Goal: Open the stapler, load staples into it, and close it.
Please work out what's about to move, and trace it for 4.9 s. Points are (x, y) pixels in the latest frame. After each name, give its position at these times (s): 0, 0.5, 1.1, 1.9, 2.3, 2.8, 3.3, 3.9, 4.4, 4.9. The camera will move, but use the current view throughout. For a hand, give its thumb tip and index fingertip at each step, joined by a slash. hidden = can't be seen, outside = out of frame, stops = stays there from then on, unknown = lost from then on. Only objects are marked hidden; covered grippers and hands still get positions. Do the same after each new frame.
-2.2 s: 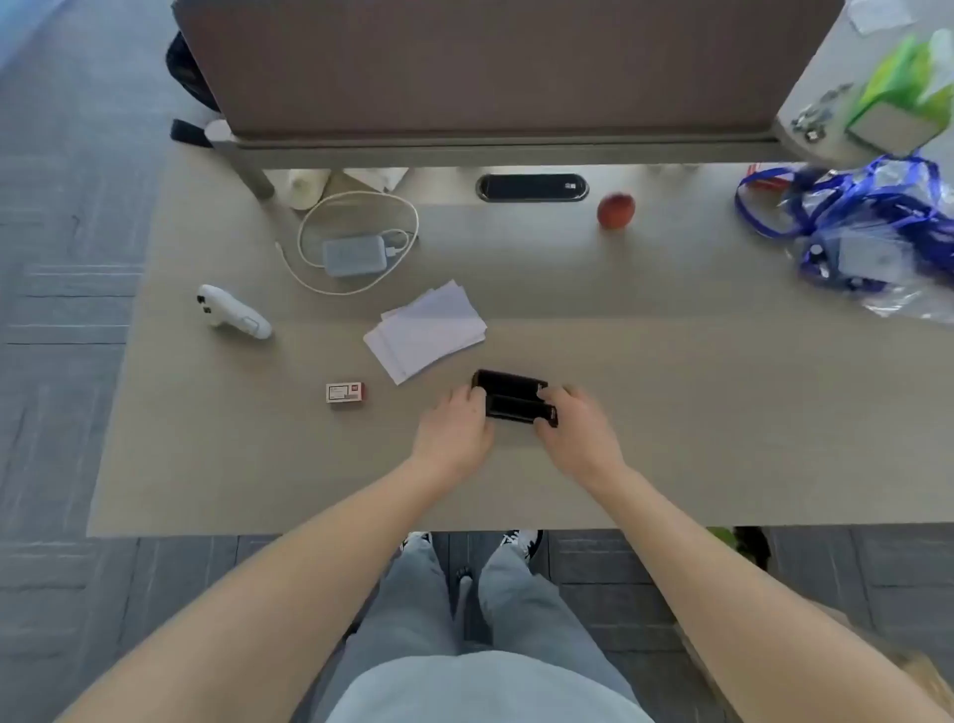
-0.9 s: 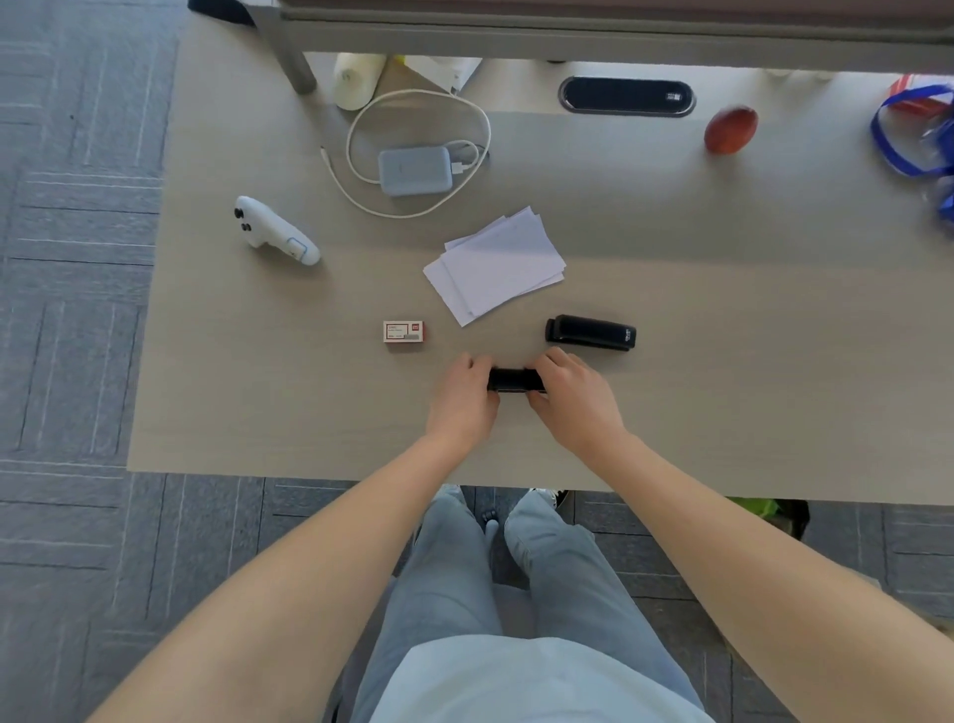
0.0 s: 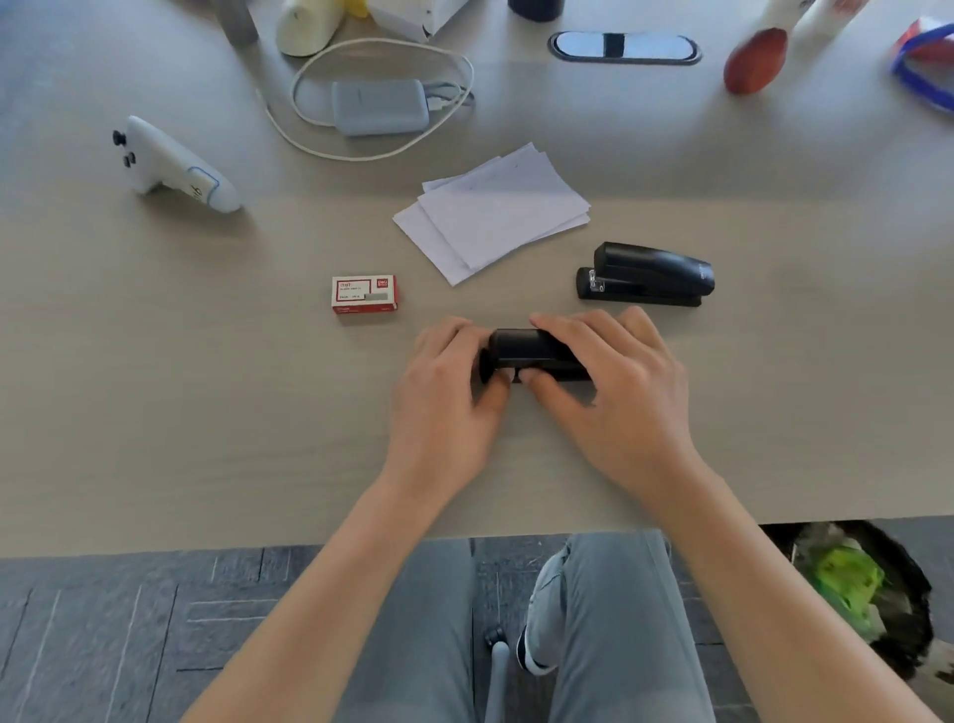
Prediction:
black stapler: (537, 353) (547, 367) (544, 366) (590, 376) (636, 367) stops
red and white staple box: (364, 294) (364, 294) (364, 294) (364, 294) (364, 294) (371, 297) (381, 362) (383, 365) (397, 369) (389, 368)
left hand: (501, 371)/(497, 349) (512, 387)/(512, 363) (515, 392)/(516, 368) (507, 384)/(507, 350) (384, 357)/(366, 314) (342, 284)/(333, 268) (340, 362)/(357, 345) (379, 385)/(389, 347) (387, 385)/(389, 334) (386, 383)/(387, 347)
right hand: (535, 365)/(544, 320) (542, 394)/(561, 342) (544, 389)/(566, 349) (658, 366)/(627, 407) (485, 354)/(488, 343) (376, 319)/(389, 297) (401, 380)/(386, 351) (403, 383)/(401, 360) (426, 390)/(421, 342) (414, 367)/(407, 366)

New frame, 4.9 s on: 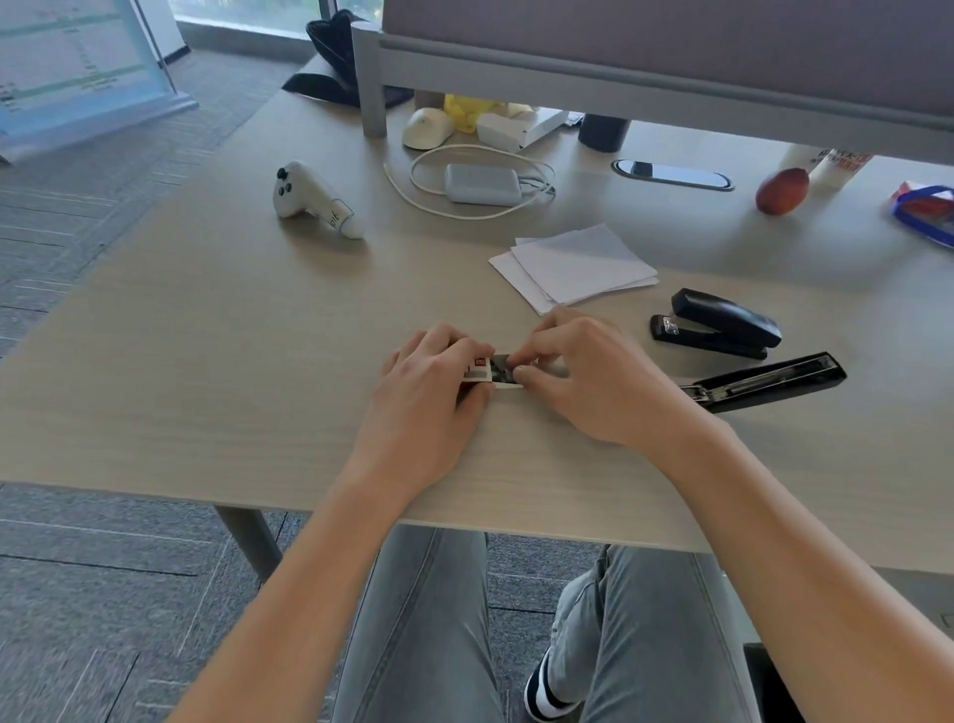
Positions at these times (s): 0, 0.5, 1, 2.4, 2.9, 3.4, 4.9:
black stapler: (723, 392) (723, 392) (723, 392) (661, 400) (652, 399) stops
red and white staple box: (486, 370) (485, 371) (491, 371) (466, 372) stops
left hand: (486, 379)/(489, 348) (481, 379)/(487, 347) (482, 380)/(487, 346) (598, 388)/(618, 360) (604, 392)/(605, 357) (601, 393)/(606, 355) (605, 396)/(600, 376)
right hand: (515, 366)/(506, 367) (511, 368)/(509, 369) (522, 352)/(517, 353) (728, 385)/(711, 373) (710, 395)/(699, 386) (701, 396)/(685, 386) (705, 406)/(678, 389)

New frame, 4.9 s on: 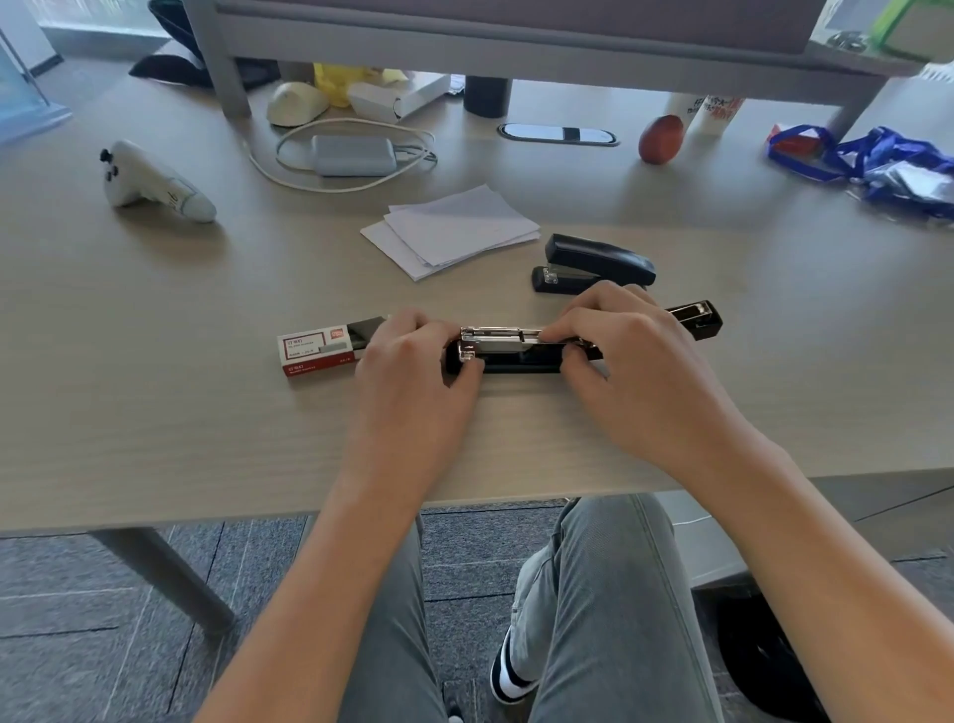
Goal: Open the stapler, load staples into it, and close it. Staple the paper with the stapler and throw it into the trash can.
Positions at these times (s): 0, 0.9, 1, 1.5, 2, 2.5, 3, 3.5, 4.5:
black stapler: (529, 350) (568, 347) (577, 348) (614, 350) (584, 346) (564, 326) (564, 303) (565, 307) (686, 370)
white paper sheet: (459, 225) (459, 225) (459, 225) (459, 225) (459, 225) (459, 225) (486, 218) (492, 159) (566, 243)
left hand: (473, 351)/(468, 331) (502, 356)/(493, 301) (496, 354)/(499, 303) (537, 358)/(542, 304) (541, 363)/(548, 297) (488, 279)/(486, 242) (478, 252)/(466, 211) (422, 154)/(450, 162) (541, 249)/(539, 209)
right hand: (574, 347)/(549, 334) (614, 348)/(607, 350) (646, 347)/(649, 348) (672, 304)/(684, 272) (583, 332)/(579, 309) (571, 315)/(565, 304) (570, 296)/(570, 297) (556, 331)/(576, 315) (688, 302)/(627, 343)

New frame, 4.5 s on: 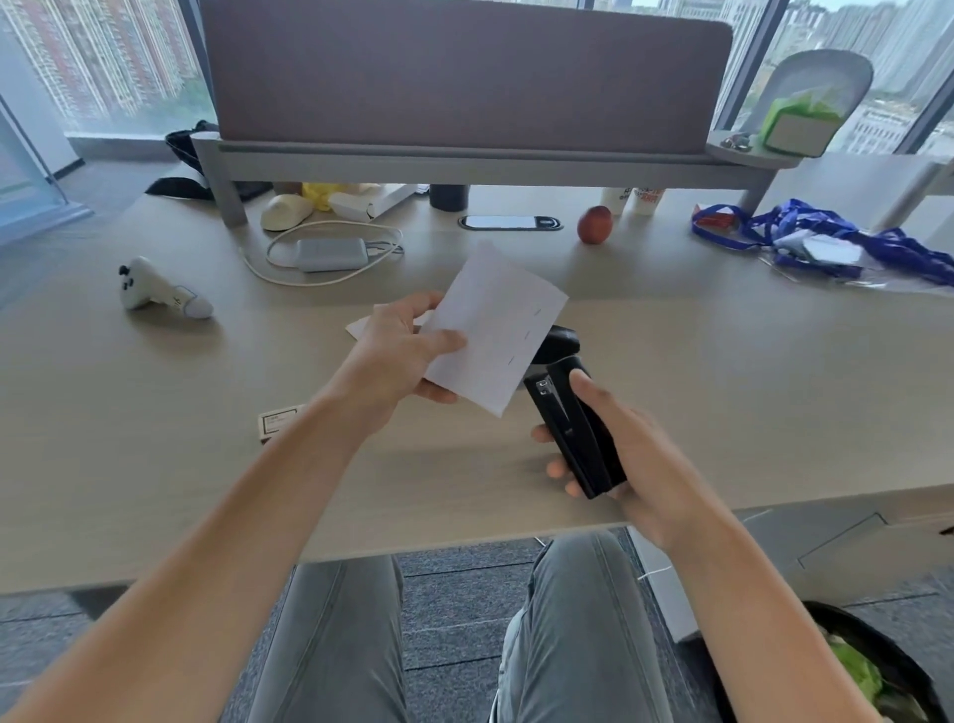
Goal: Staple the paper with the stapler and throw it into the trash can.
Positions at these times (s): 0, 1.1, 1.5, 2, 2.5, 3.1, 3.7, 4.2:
black stapler: (575, 428) (554, 457) (553, 448) (549, 446) (556, 451) (540, 392) (528, 393) (528, 393)
white paper sheet: (493, 326) (524, 364) (520, 360) (523, 356) (523, 343) (467, 335) (576, 367) (801, 483)
left hand: (466, 336)/(466, 304) (487, 355)/(492, 337) (479, 356)/(479, 363) (476, 386)/(482, 382) (468, 377)/(476, 377) (427, 371)/(431, 369) (464, 322)/(504, 347) (689, 437)/(709, 438)
right hand: (573, 374)/(541, 407) (520, 402)/(499, 442) (520, 393)/(505, 429) (515, 394)/(509, 432) (528, 394)/(526, 451) (533, 418)/(532, 376) (626, 346)/(634, 345) (863, 471)/(859, 460)

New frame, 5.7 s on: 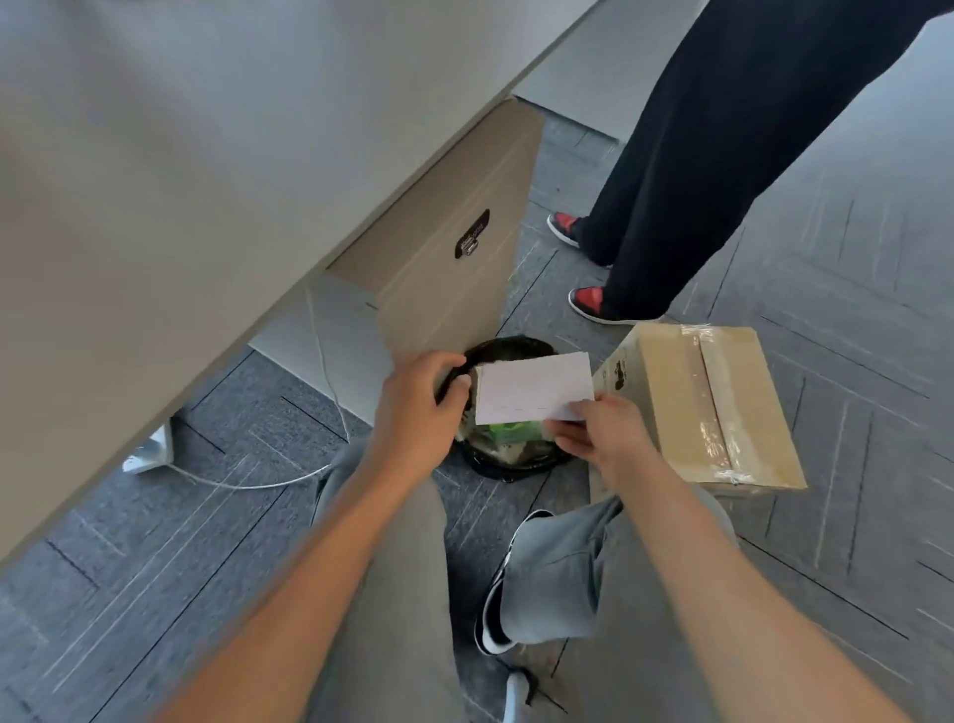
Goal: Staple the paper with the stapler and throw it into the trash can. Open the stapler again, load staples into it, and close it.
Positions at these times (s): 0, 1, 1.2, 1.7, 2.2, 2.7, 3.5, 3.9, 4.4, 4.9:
white paper sheet: (534, 388) (484, 407) (484, 407) (484, 407) (484, 407) (484, 407) (484, 407) (484, 407) hidden hidden
left hand: (464, 375)/(464, 357) (330, 473)/(322, 425) outside/(16, 564) unknown
right hand: (574, 410)/(568, 399) (396, 340)/(385, 361) (33, 409)/(56, 443) outside outside outside outside outside unknown

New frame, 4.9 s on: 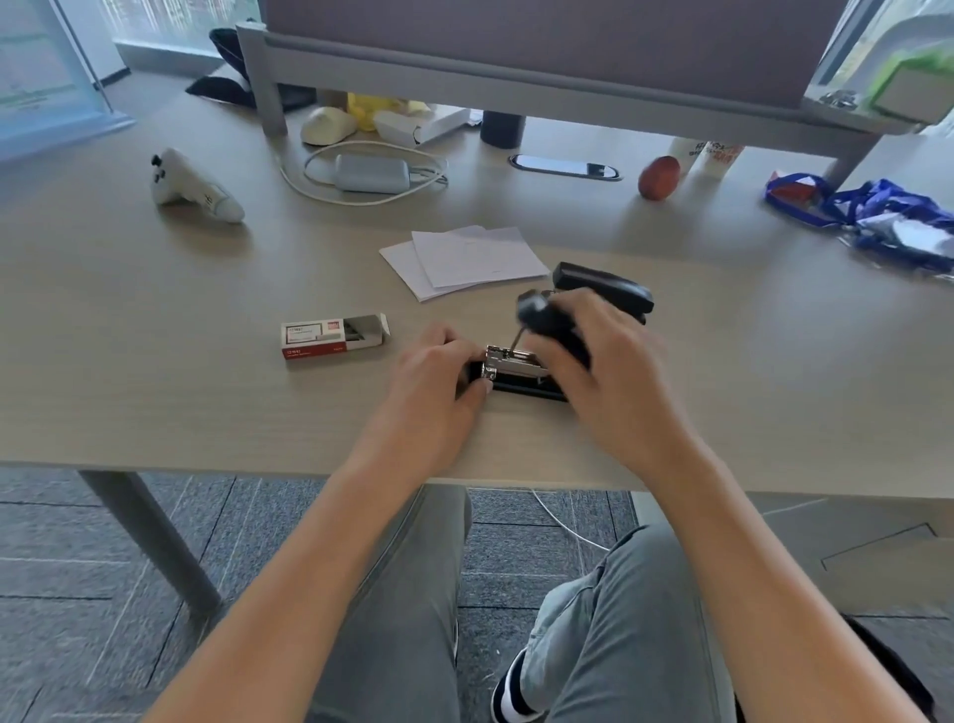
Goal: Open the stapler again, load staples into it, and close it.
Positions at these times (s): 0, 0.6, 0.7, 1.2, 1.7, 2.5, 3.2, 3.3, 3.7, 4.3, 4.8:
black stapler: (531, 362) (574, 371) (570, 372) (609, 369) (609, 369) (609, 369) (609, 369) (609, 369) (609, 369) (555, 360) (560, 363)
red and white staple box: (328, 335) (328, 335) (328, 335) (356, 336) (352, 342) (370, 343) (372, 341) (372, 341) (361, 338) (342, 338) (342, 338)
left hand: (482, 376)/(485, 365) (482, 372)/(478, 357) (482, 370)/(478, 358) (336, 360)/(335, 324) (305, 352)/(317, 320) (349, 348)/(355, 315) (348, 347)/(351, 317) (349, 347)/(352, 319) (340, 347)/(350, 314) (517, 349)/(514, 304) (523, 355)/(523, 326)
right hand: (527, 341)/(540, 321) (680, 351)/(638, 391) (665, 359)/(631, 401) (419, 340)/(420, 335) (364, 349)/(360, 329) (383, 342)/(369, 328) (395, 306)/(393, 308) (395, 305)/(393, 309) (395, 303)/(388, 310) (598, 331)/(590, 317) (597, 328)/(576, 313)

